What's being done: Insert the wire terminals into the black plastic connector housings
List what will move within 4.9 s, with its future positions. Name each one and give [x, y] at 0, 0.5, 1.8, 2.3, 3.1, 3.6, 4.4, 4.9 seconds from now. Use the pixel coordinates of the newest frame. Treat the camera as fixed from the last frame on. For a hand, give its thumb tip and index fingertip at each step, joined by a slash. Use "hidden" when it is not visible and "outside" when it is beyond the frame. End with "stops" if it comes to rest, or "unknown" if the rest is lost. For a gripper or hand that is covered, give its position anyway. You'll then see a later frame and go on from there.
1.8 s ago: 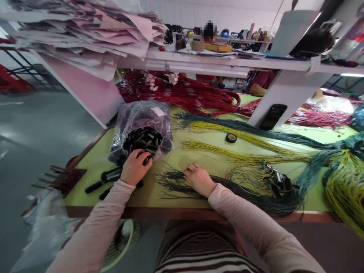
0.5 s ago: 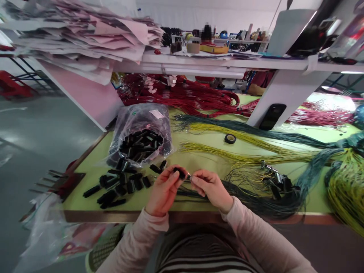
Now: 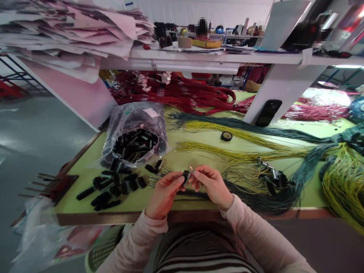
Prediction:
black connector housing: [185, 177] [183, 178] [181, 176] [181, 178] [172, 168] [177, 168] [184, 169] [185, 168]
dark green wire with terminal: [196, 176] [198, 183] [196, 181] [194, 184] [188, 173] [192, 173] [196, 174] [197, 175]
yellow wire with terminal: hidden hidden hidden hidden [182, 152] [192, 160] [197, 165] [196, 167]
left hand: [184, 178]/[184, 176] [182, 178]/[182, 171] [181, 176]/[179, 169] [180, 178]/[177, 171] [171, 167]/[171, 164] [176, 168]/[176, 164] [183, 169]/[182, 162] [184, 168]/[182, 161]
right hand: [195, 173]/[193, 176] [192, 184]/[190, 189] [190, 180]/[186, 184] [188, 184]/[185, 189] [177, 153]/[178, 157] [188, 162]/[186, 163] [194, 166]/[196, 172] [194, 167]/[197, 173]

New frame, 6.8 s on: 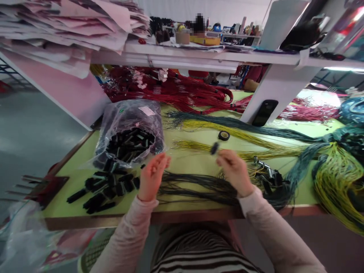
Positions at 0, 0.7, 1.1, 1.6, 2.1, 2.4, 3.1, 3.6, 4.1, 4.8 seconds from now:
black connector housing: [153, 163] [149, 161] [138, 169] [141, 173] [155, 176] [164, 177] [170, 176] [170, 176] [172, 173] [164, 173]
dark green wire with terminal: hidden hidden hidden [159, 191] [178, 172] [185, 175] [188, 181] [187, 181] [186, 180] [183, 180]
left hand: [169, 164]/[168, 156] [155, 160]/[155, 154] [135, 165]/[136, 160] [139, 175]/[139, 163] [161, 181]/[157, 170] [166, 181]/[166, 170] [169, 179]/[169, 168] [172, 180]/[170, 168] [174, 179]/[169, 167] [166, 177]/[164, 170]
right hand: [220, 161]/[220, 158] [199, 196]/[197, 196] [164, 204]/[166, 203] [163, 201]/[163, 201] [174, 174]/[170, 174] [177, 177]/[174, 179] [183, 181]/[180, 186] [183, 180]/[179, 184] [180, 178]/[179, 184] [182, 164]/[182, 167]

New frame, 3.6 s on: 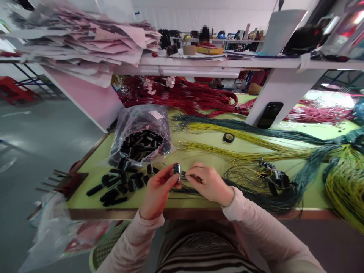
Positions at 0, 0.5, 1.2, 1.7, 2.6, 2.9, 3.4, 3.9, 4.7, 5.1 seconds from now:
black connector housing: [177, 171] [179, 169] [171, 170] [182, 161] [190, 158] [191, 158] [192, 159] [191, 158] [190, 158] [282, 163]
dark green wire with terminal: [193, 177] [191, 176] [189, 177] [195, 167] [201, 166] [201, 166] [201, 166] [200, 167] [199, 166] [273, 174]
yellow wire with terminal: hidden hidden [193, 160] [197, 157] [203, 158] [202, 159] [201, 160] [200, 161] [198, 163] [273, 170]
left hand: [178, 176]/[177, 165] [180, 174]/[176, 164] [173, 174]/[171, 167] [183, 164]/[183, 160] [191, 162]/[188, 156] [192, 162]/[189, 156] [192, 163]/[189, 156] [192, 164]/[189, 156] [191, 163]/[189, 156] [156, 171]/[159, 167]
right hand: [188, 176]/[185, 180] [186, 174]/[185, 179] [188, 162]/[187, 166] [193, 157]/[192, 159] [199, 159]/[201, 164] [200, 159]/[200, 164] [198, 159]/[199, 164] [196, 160]/[197, 165] [198, 165]/[195, 164] [274, 170]/[280, 169]

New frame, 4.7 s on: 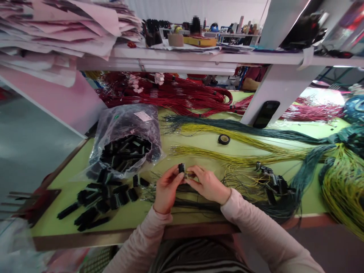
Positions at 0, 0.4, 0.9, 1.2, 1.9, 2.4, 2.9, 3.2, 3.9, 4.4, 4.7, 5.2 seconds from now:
black connector housing: [181, 169] [282, 169] hidden hidden hidden hidden hidden hidden hidden hidden hidden hidden
black connector housing: [144, 182] [142, 184] [130, 183] [128, 179] [149, 186] [163, 193] [168, 192] [168, 192] [169, 189] [170, 187] stops
dark green wire with terminal: [192, 177] [271, 181] hidden hidden hidden hidden hidden hidden hidden hidden hidden hidden
yellow wire with terminal: [191, 174] [272, 177] hidden hidden hidden hidden hidden hidden hidden hidden hidden hidden
dark green wire with terminal: hidden hidden hidden [181, 197] [185, 186] [181, 181] [187, 189] [186, 193] [186, 196] stops
left hand: [183, 175]/[181, 165] [143, 184]/[147, 178] [136, 185]/[135, 177] [124, 188]/[126, 181] [143, 193]/[146, 186] [157, 197]/[157, 188] [163, 193]/[167, 180] [165, 195]/[166, 177] [169, 196]/[166, 181] [169, 191]/[167, 177] [170, 192]/[168, 177] [173, 192]/[170, 178]
right hand: [190, 176]/[188, 175] [273, 176]/[279, 174] [184, 201]/[186, 202] [182, 198]/[182, 200] [181, 188]/[183, 195] [172, 185]/[171, 188] [176, 192]/[174, 194] [179, 197]/[176, 201] [178, 195]/[176, 199] [179, 195]/[174, 196] [180, 195]/[176, 199] [181, 196]/[177, 201]

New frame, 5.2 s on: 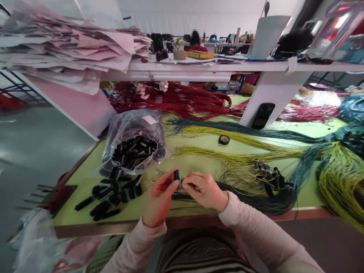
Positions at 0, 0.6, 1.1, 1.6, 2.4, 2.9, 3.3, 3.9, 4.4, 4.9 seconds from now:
black connector housing: [177, 178] [173, 160] [175, 162] [174, 162] [176, 164] [177, 165] [178, 165] [174, 163] hidden hidden
dark green wire with terminal: [191, 185] [191, 168] [191, 168] [189, 170] [188, 174] [188, 174] [188, 173] [185, 171] hidden hidden
yellow wire with terminal: hidden [201, 151] [192, 152] [186, 155] [188, 166] [188, 166] [188, 166] [184, 169] hidden hidden
left hand: [178, 181]/[175, 170] [174, 161]/[173, 156] [176, 162]/[175, 157] [174, 164]/[173, 154] [175, 167]/[176, 158] [176, 168]/[175, 159] [177, 168]/[176, 159] [177, 168]/[175, 158] [141, 177]/[142, 174] [142, 176]/[141, 169]
right hand: [185, 184]/[182, 189] [202, 151]/[201, 153] [190, 152]/[188, 155] [180, 156]/[176, 156] [184, 167]/[186, 173] [183, 167]/[186, 174] [183, 167]/[184, 172] [182, 174]/[181, 175] [275, 173]/[279, 184] [171, 176]/[171, 178]

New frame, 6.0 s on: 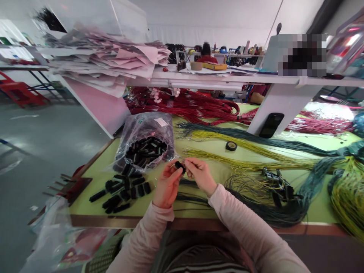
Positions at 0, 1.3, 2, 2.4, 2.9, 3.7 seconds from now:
black connector housing: [180, 167] [162, 174] [193, 167] [188, 164] [188, 167] [190, 167]
dark green wire with terminal: [189, 164] [197, 177] [207, 167] [204, 166] [203, 170] [200, 173]
left hand: [180, 170]/[176, 161] [161, 173]/[158, 167] [192, 167]/[193, 159] [188, 165]/[190, 158] [188, 166]/[188, 162] [190, 168]/[188, 164]
right hand: [186, 162]/[181, 164] [194, 179]/[194, 181] [202, 165]/[201, 170] [199, 166]/[196, 166] [198, 169]/[196, 174] [196, 171]/[194, 178]

